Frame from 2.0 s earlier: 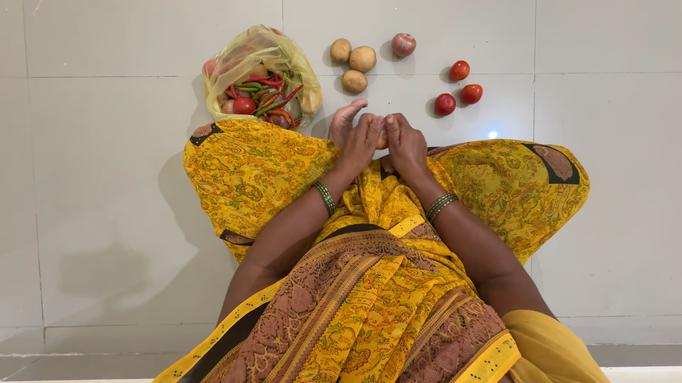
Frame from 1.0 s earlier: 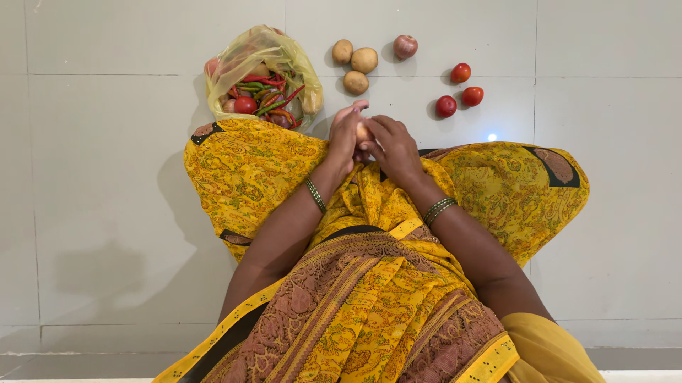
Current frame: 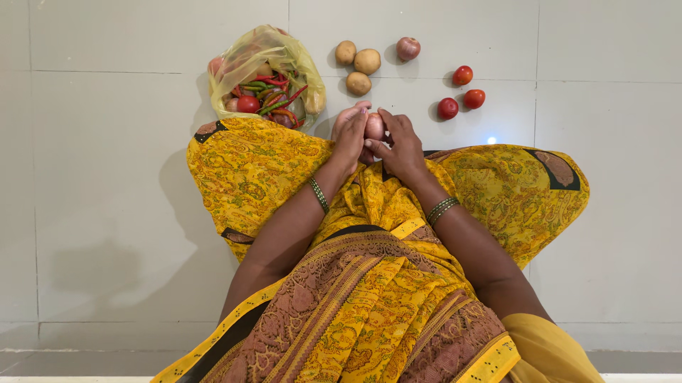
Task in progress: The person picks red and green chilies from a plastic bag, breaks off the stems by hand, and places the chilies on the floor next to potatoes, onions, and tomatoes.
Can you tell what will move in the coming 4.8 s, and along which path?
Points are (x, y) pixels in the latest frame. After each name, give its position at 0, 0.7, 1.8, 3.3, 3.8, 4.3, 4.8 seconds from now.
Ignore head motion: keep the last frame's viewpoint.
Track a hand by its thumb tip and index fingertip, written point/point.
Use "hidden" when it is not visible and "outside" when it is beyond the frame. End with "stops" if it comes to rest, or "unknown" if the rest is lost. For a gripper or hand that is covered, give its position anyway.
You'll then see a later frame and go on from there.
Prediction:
pale pink onion: (374, 127) (379, 128) (377, 130) (372, 135) (370, 115) (415, 94) (407, 104)
left hand: (362, 109)/(370, 105) (377, 120)/(372, 109) (389, 135)/(375, 119) (363, 113)/(381, 129) (357, 88)/(344, 67) (412, 88)/(412, 89) (405, 105)/(399, 96)
right hand: (367, 143)/(380, 108) (373, 147)/(387, 112) (380, 143)/(384, 114) (363, 145)/(371, 124) (370, 114)/(369, 101) (424, 90)/(421, 85) (424, 92)/(406, 101)

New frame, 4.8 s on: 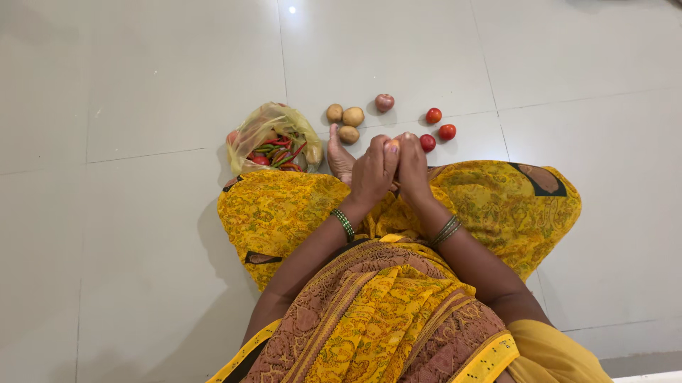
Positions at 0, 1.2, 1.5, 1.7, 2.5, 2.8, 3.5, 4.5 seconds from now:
pale pink onion: (394, 147) (387, 161) (380, 165) (383, 161) (390, 164) (386, 167) stops
yellow plastic bag of vegetables: (274, 140) (274, 140) (274, 140) (274, 140) (274, 140) (262, 132) (264, 117) (262, 115)
left hand: (392, 148)/(386, 141) (386, 156)/(383, 151) (375, 145)/(387, 163) (377, 145)/(390, 161) (255, 135)/(220, 123) (237, 129)/(237, 134) (200, 72)/(211, 77) (309, 144)/(310, 146)
right hand: (409, 135)/(394, 145) (400, 145)/(381, 155) (377, 165)/(380, 152) (381, 158)/(384, 149) (396, 149)/(390, 151) (393, 153)/(386, 154) (391, 158)/(387, 159) (389, 157)/(387, 157)

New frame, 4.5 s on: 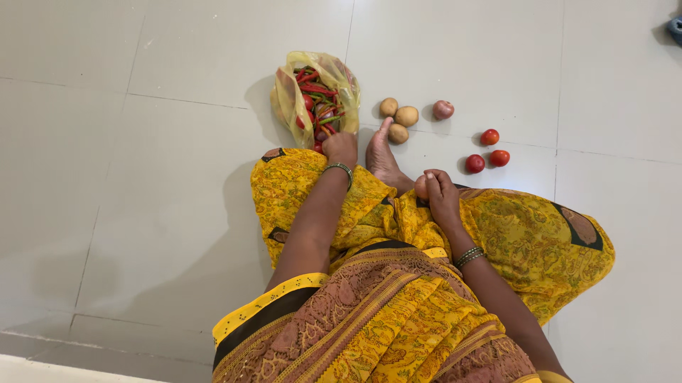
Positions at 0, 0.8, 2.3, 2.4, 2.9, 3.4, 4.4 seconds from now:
pale pink onion: (423, 186) (431, 180) (449, 178) (448, 177) (454, 139) (455, 134) (455, 134)
thin red chili: hidden (349, 136) (354, 135) (345, 122) (301, 101) hidden hidden
left hand: (349, 140)/(349, 143) (396, 157)/(396, 152) (348, 138)/(345, 137) (344, 128)/(338, 127) (310, 109)/(305, 113) (333, 114)/(323, 106) (341, 108)/(339, 105)
right hand: (430, 175)/(426, 174) (441, 172)/(432, 168) (436, 176)/(449, 169) (435, 176)/(447, 167) (443, 147)/(460, 130) (430, 149)/(444, 132) (399, 143)/(409, 131)

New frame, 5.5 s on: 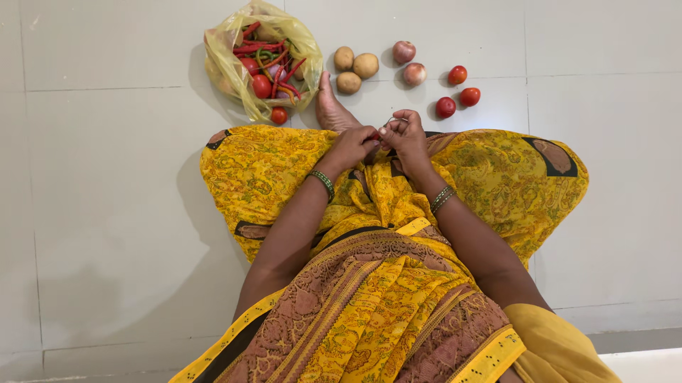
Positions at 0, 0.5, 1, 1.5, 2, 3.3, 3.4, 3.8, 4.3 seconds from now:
red and green chili pair: (379, 134) (376, 123) (362, 124) (350, 124) (354, 122) (361, 122) (363, 122) (364, 130) (354, 122)
dark red tomato: (445, 107) (445, 107) (445, 107) (447, 98) (448, 90) stops
left hand: (376, 143)/(375, 138) (369, 125)/(372, 113) (374, 130)/(373, 124) (361, 126)/(361, 122) (365, 125)/(362, 120) (369, 126)/(370, 119) (367, 126)/(368, 119) (363, 126)/(360, 112) (370, 132)/(370, 126)
right hand: (381, 128)/(392, 114) (400, 119)/(401, 117) (377, 133)/(379, 130) (425, 123)/(449, 75) (435, 110)/(451, 61) (376, 134)/(375, 132) (375, 135)/(375, 132) (377, 137)/(378, 132) (372, 140)/(371, 136)

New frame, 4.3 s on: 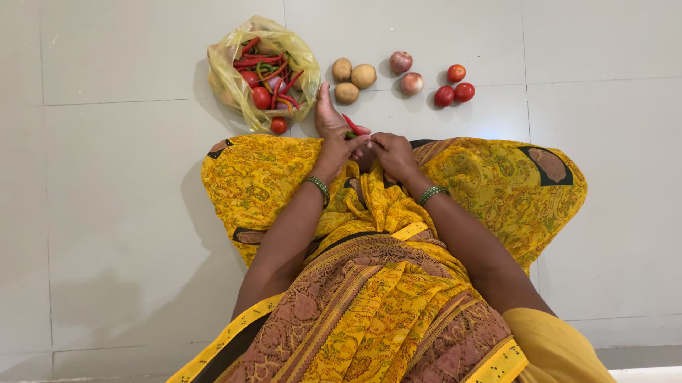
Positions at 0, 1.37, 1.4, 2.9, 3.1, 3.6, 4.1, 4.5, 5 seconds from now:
red and green chili pair: (353, 129) (364, 126) (366, 121) (361, 124) (353, 130) (361, 124) (359, 135) (353, 132) (364, 121)
left hand: (369, 139)/(369, 132) (340, 114)/(338, 112) (336, 111)/(334, 109) (354, 127)/(342, 103) (370, 139)/(366, 128) (354, 127)/(343, 103) (347, 122)/(345, 120) (370, 146)/(368, 137) (344, 120)/(340, 117)

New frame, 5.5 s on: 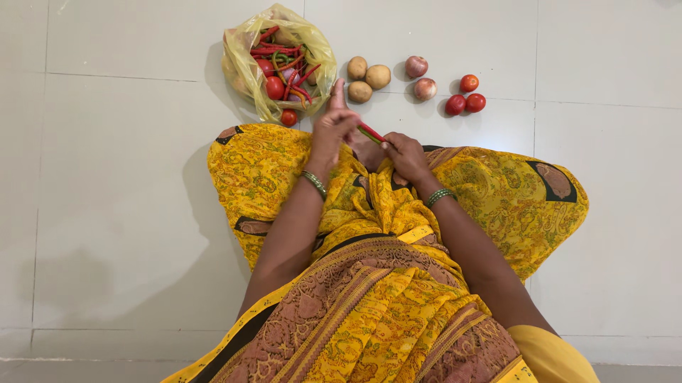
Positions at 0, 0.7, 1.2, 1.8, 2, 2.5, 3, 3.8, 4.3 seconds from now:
left hand: (358, 117)/(356, 114) (349, 109)/(345, 106) (369, 129)/(368, 128) (379, 136)/(379, 133) (364, 122)/(364, 119) (381, 142)/(381, 135) (349, 109)/(346, 109) (363, 117)/(357, 113) (346, 102)/(344, 108)

